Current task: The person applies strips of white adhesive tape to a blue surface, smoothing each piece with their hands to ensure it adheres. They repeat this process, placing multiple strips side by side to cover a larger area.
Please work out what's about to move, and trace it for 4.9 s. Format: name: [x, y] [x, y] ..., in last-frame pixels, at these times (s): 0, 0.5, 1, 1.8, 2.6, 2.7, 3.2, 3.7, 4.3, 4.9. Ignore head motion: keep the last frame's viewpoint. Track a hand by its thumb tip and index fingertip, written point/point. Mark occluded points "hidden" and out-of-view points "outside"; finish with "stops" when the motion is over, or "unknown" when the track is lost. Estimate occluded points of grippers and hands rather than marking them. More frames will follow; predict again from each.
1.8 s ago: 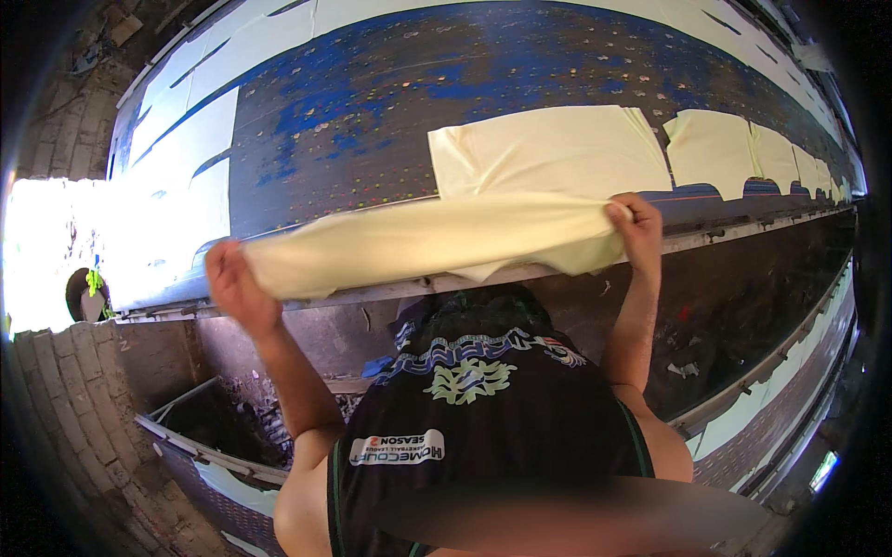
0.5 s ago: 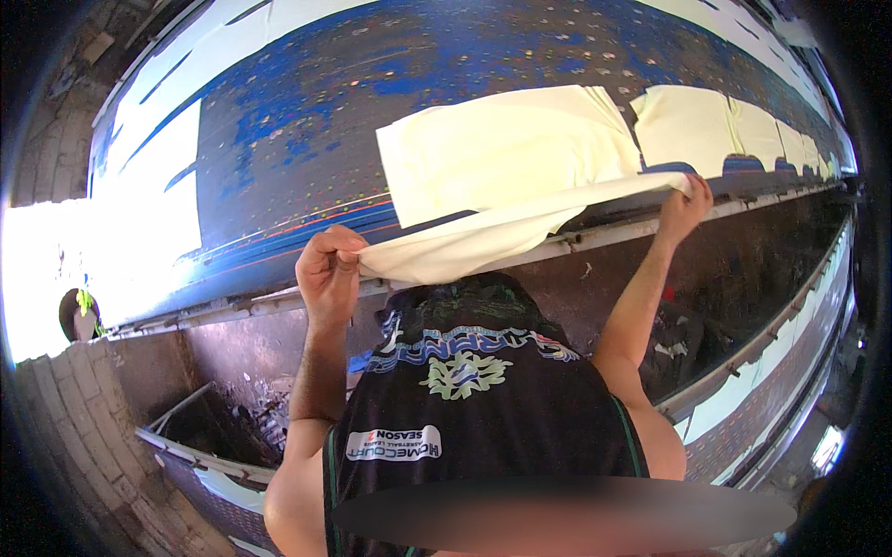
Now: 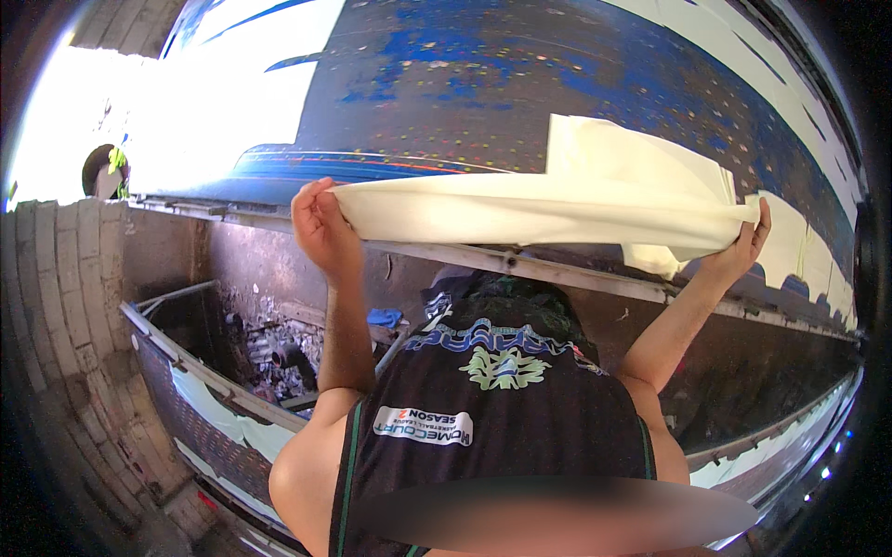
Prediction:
cream fabric panel: [537, 212] [456, 165] [469, 132] [478, 126] [462, 99] [470, 96] [540, 138] stops
cream fabric panel: [641, 160] [641, 160] [641, 160] [641, 160] [641, 160] [641, 160] [641, 160] [767, 267] [755, 275] [724, 287]
left hand: [324, 193]/[323, 181] [317, 112]/[316, 109] [342, 65]/[342, 61] [358, 70]/[365, 54] [605, 125]/[617, 101] [613, 124]/[625, 100] [602, 185]/[614, 155] [613, 197]/[619, 169] [670, 244]/[668, 227] [661, 255]/[658, 248]
right hand: [749, 217]/[749, 209] [624, 186]/[624, 165] [627, 163]/[640, 122] [619, 154]/[629, 110] [605, 147]/[620, 103] [609, 153]/[626, 108] [659, 248]/[663, 225] [737, 262]/[737, 259] [738, 263]/[737, 260] [709, 253]/[703, 248]

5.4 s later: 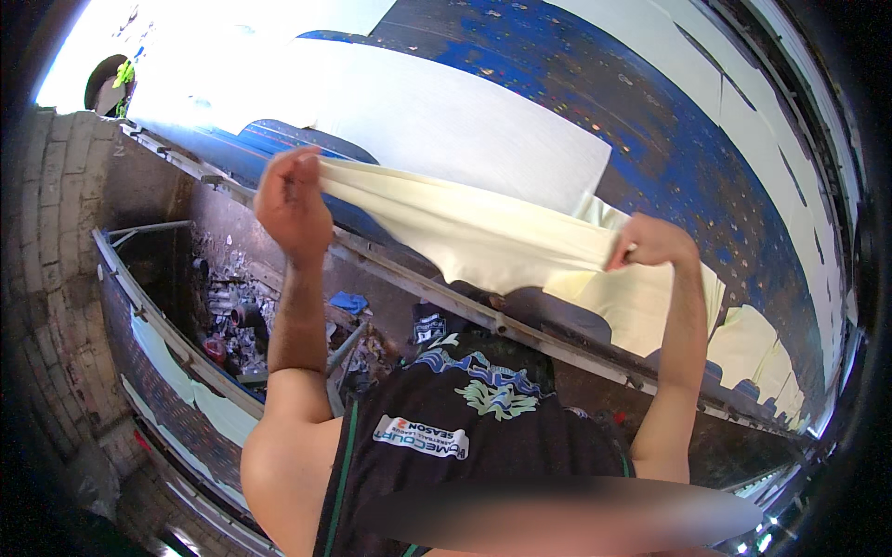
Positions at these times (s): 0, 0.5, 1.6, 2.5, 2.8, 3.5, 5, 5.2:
cream fabric panel: [474, 230] [491, 75] [502, 44] [512, 23] [518, 36] stops
cream fabric panel: hidden [644, 276] [644, 276] [644, 276] [644, 276] [644, 276] [635, 290] [658, 355]
left hand: [306, 149]/[310, 143] outside outside [636, 108]/[647, 81] [615, 134]/[625, 100] [601, 176]/[599, 131] [590, 216]/[603, 203] [613, 246]/[626, 240]
right hand: [621, 262]/[608, 261] [651, 127]/[659, 107] [625, 99]/[640, 70] [626, 123]/[643, 87] [598, 175]/[610, 139] [632, 344]/[641, 333] [693, 323]/[692, 314] [718, 396]/[715, 387]

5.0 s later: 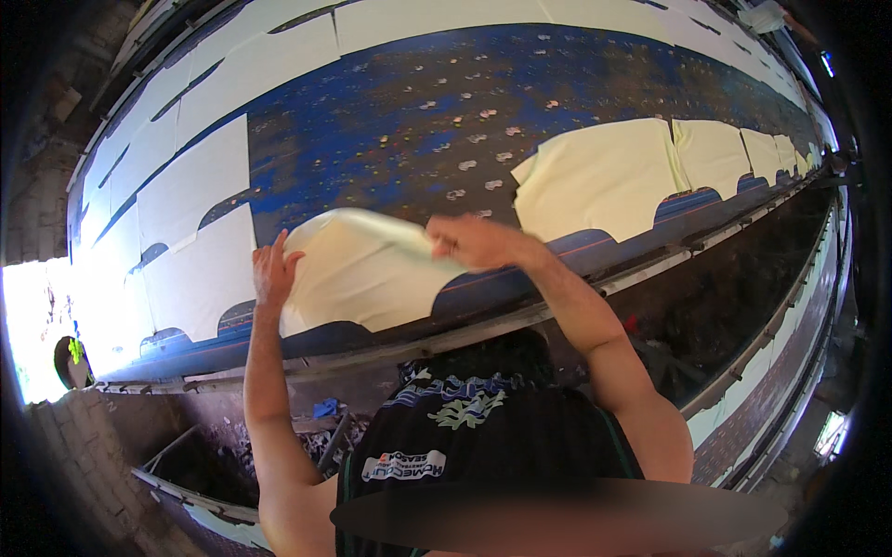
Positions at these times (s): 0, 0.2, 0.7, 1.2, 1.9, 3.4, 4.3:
cream fabric panel: [365, 272] [421, 317] [648, 192] [650, 196] [659, 242] [368, 197] [333, 262]
left hand: [290, 252]/[286, 237] [309, 261]/[314, 247] [527, 182]/[529, 171] [651, 253]/[645, 248] [533, 296]/[526, 286] [248, 185]/[249, 185] [214, 267]/[216, 260]
right hand: [442, 251]/[440, 241] [538, 315]/[531, 303] [713, 194]/[715, 190] [648, 208]/[645, 192] [736, 183]/[729, 171] [503, 144]/[497, 109] [533, 207]/[531, 142]

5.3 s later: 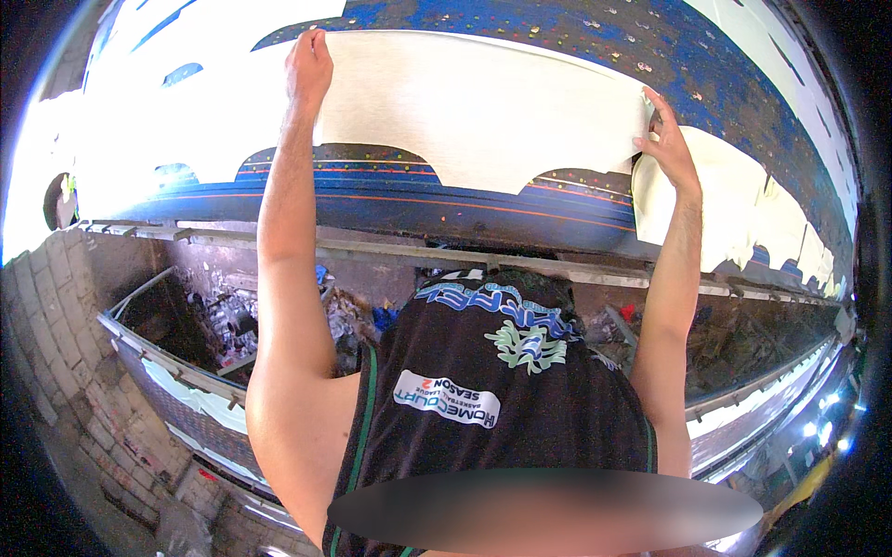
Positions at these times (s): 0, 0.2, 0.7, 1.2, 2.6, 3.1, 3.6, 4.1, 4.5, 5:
cream fabric panel: [481, 109] [474, 101] [490, 108] [464, 100] [469, 95] stops
cream fabric panel: [718, 202] [718, 202] [718, 202] [718, 202] [729, 241] [759, 294] [750, 265] [550, 63] [495, 42] outside
left hand: [322, 33]/[320, 31] [325, 32]/[318, 27] [392, 58]/[359, 33] [640, 130]/[641, 89] [683, 185]/[677, 177] [724, 250]/[729, 233] [621, 276]/[642, 241] [413, 98]/[435, 96] [314, 46]/[319, 45] outside
right hand: [637, 139]/[645, 89] [629, 135]/[636, 86] [635, 145]/[641, 97] [642, 144]/[652, 103] [691, 253]/[692, 235] [706, 274]/[720, 244] unknown

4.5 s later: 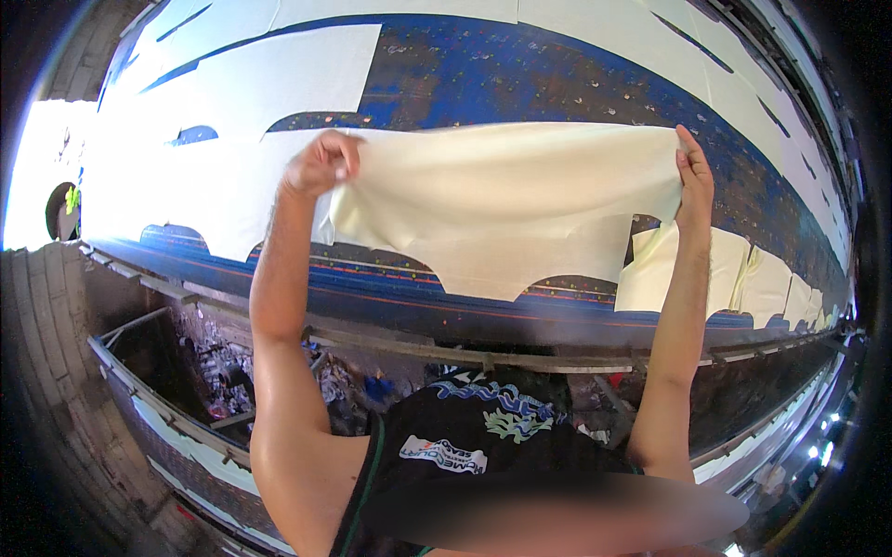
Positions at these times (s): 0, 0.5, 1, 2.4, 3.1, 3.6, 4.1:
cream fabric panel: [509, 188] [514, 112] [520, 87] [530, 98] stops
left hand: [342, 180]/[345, 176] [375, 44]/[372, 44] [379, 20]/[378, 15] [647, 176]/[644, 136] [627, 218]/[639, 164] [630, 215]/[647, 173] [663, 263]/[661, 257]
right hand: [677, 150]/[676, 128] [650, 147]/[662, 110] [643, 122]/[652, 77] [641, 268]/[650, 224] [688, 361]/[700, 335] [695, 368]/[700, 357] [732, 350]/[733, 340]

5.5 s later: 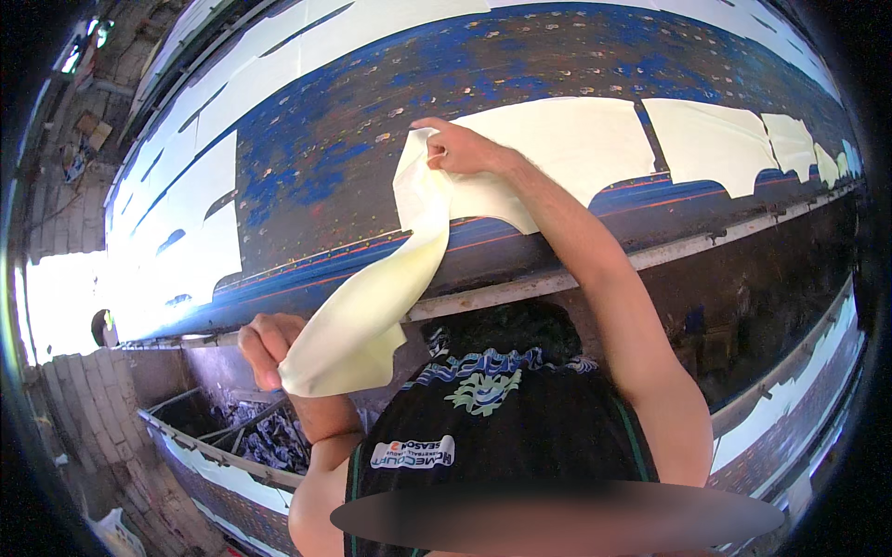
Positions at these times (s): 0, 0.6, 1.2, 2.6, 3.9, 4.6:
cream fabric panel: [383, 285] [384, 288] [474, 259] [590, 238] [344, 245] [339, 197]
left hand: [265, 380]/[269, 380] [278, 385]/[284, 384] [304, 345]/[300, 344] [551, 337]/[572, 335] [225, 263]/[221, 262] [236, 193]/[237, 188]
right hand: [437, 166]/[446, 164] [439, 156]/[442, 149] [674, 165]/[667, 159] [643, 166]/[635, 145] [445, 184]/[441, 140] [408, 154]/[396, 111]

